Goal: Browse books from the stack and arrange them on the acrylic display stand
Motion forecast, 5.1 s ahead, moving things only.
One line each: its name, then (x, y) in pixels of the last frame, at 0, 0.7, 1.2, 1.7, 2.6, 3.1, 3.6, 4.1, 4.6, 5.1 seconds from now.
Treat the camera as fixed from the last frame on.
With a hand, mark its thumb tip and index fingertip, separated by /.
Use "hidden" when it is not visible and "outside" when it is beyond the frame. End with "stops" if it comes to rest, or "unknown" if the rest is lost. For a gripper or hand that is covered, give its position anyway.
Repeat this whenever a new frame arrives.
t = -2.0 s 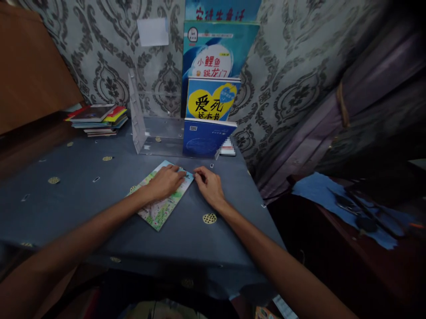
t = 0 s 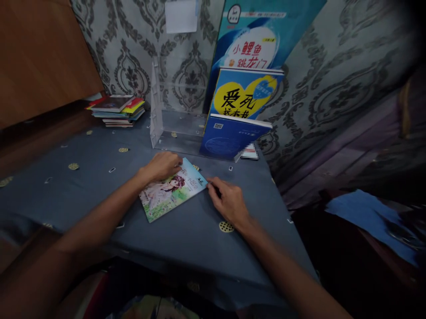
light green book with girl illustration: (172, 187) (184, 193) stops
left hand: (181, 167)/(181, 165) (179, 167)/(175, 167) (194, 204)/(193, 200) (195, 227)/(194, 220) (190, 221)/(194, 220) (190, 219)/(195, 218) (189, 220)/(197, 217) (186, 219)/(193, 221) (186, 224)/(192, 224) (176, 231)/(193, 219)
right hand: (209, 185)/(202, 182) (210, 178)/(203, 173) (208, 178)/(204, 170) (206, 182)/(202, 175) (214, 215)/(204, 211) (218, 220)/(206, 216) (218, 221)/(207, 218) (217, 223)/(206, 220) (212, 231)/(201, 228) (202, 246)/(192, 235)

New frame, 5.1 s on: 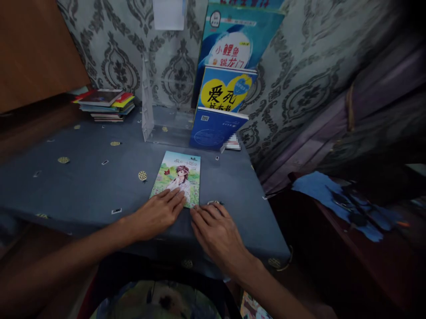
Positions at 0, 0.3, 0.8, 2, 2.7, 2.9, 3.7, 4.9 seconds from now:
light green book with girl illustration: (178, 177) (177, 177) (177, 178) (179, 179) (177, 177) (177, 178) (197, 167) (220, 103)
left hand: (171, 212)/(186, 201) (149, 211)/(168, 200) (160, 197)/(157, 200) (171, 166)/(174, 158) (165, 159)/(168, 151) (168, 162)/(169, 159) (187, 149)/(186, 146) (202, 94)/(205, 85)
right hand: (194, 220)/(186, 213) (195, 219)/(188, 213) (194, 217)/(188, 219) (190, 170)/(195, 160) (187, 185)/(192, 171) (188, 185)/(193, 171) (213, 169)/(213, 168) (235, 113)/(233, 109)

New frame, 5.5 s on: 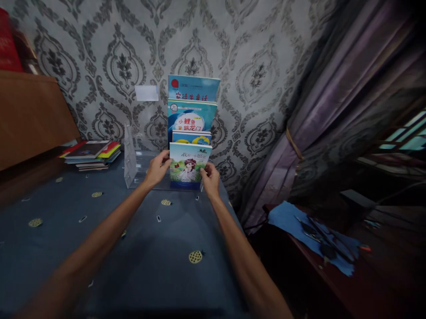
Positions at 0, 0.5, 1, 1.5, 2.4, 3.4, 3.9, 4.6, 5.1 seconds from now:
light green book with girl illustration: (189, 163) (188, 172) stops
left hand: (171, 161)/(174, 153) (170, 169)/(171, 161) (171, 172)/(171, 163) (171, 174)/(171, 160) (170, 175)/(173, 162) (170, 179)/(173, 165) (131, 198)/(141, 191) (95, 161)/(96, 151) (94, 158)/(98, 154)
right hand: (200, 169)/(200, 166) (200, 177)/(200, 171) (202, 177)/(202, 168) (203, 176)/(202, 169) (203, 177)/(204, 170) (202, 179)/(205, 172) (184, 205)/(182, 199) (141, 232)/(131, 234) (142, 234)/(131, 235)

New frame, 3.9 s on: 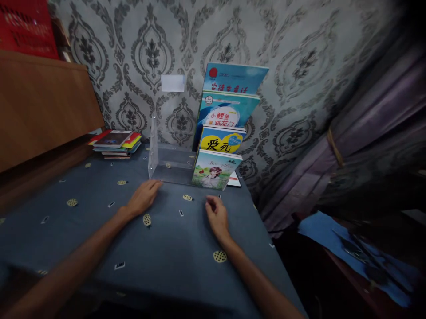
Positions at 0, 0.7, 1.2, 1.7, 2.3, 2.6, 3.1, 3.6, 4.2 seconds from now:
dark brown book with white label: (114, 138) (113, 137) (116, 139) (112, 140) (114, 178) (115, 179) (118, 187) (127, 208) (170, 229)
left hand: (154, 190)/(163, 185) (120, 150)/(120, 141) (118, 147)/(121, 144) (115, 149)/(119, 146) (128, 187)/(126, 184) (122, 167)/(120, 164) (121, 172)/(122, 169) (134, 188)/(136, 181) (172, 200)/(176, 191)
right hand: (207, 203)/(204, 197) (166, 225)/(157, 226) (167, 227)/(157, 227) (166, 226)/(156, 228) (164, 226)/(155, 228) (165, 226)/(154, 227) (165, 224)/(156, 225) (170, 220)/(161, 220) (173, 218)/(163, 217)

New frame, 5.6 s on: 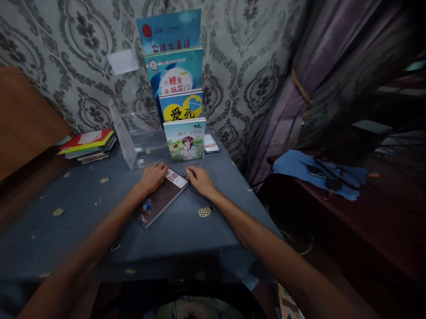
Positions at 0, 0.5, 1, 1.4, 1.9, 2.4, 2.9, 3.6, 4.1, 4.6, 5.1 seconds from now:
dark brown book with white label: (160, 196) (157, 196) (158, 194) (158, 194) (158, 195) (158, 195) (157, 195) (158, 189) (156, 188) (159, 185) (158, 185)
left hand: (167, 173)/(167, 173) (185, 187)/(180, 184) (185, 186)/(179, 186) (184, 185)/(179, 187) (183, 184)/(179, 186) (184, 187)/(180, 187) (184, 186)/(180, 186) (172, 177)/(173, 173) (160, 214)/(170, 190) (171, 205)/(174, 194) (169, 201)/(174, 193)
right hand: (187, 170)/(183, 173) (189, 169)/(184, 173) (190, 165)/(185, 169) (190, 166)/(185, 170) (190, 165)/(186, 169) (188, 169)/(187, 178) (185, 176)/(187, 184) (176, 174)/(173, 168) (176, 175)/(173, 169) (176, 179)/(172, 174) (176, 181)/(169, 179)

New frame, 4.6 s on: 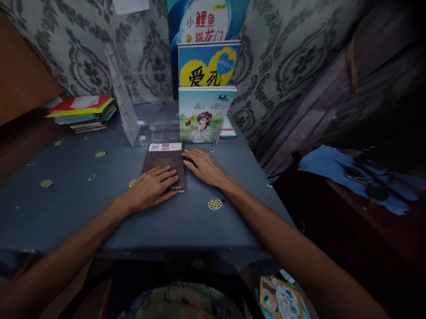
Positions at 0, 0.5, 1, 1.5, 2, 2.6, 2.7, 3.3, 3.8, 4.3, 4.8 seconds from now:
left hand: (176, 192)/(180, 179) (174, 187)/(180, 178) (173, 190)/(178, 181) (150, 161)/(151, 160) (149, 164)/(151, 157) (150, 165)/(152, 157) (150, 165)/(153, 157) (154, 160)/(156, 153) (161, 154)/(170, 147) stops
right hand: (184, 162)/(179, 156) (187, 166)/(178, 161) (177, 181)/(174, 186) (176, 181)/(179, 192) (179, 179)/(173, 181) (178, 183)/(172, 175) (177, 180)/(172, 173) (173, 159)/(171, 151) (173, 159)/(173, 148) (173, 160)/(173, 148) (173, 180)/(171, 163)

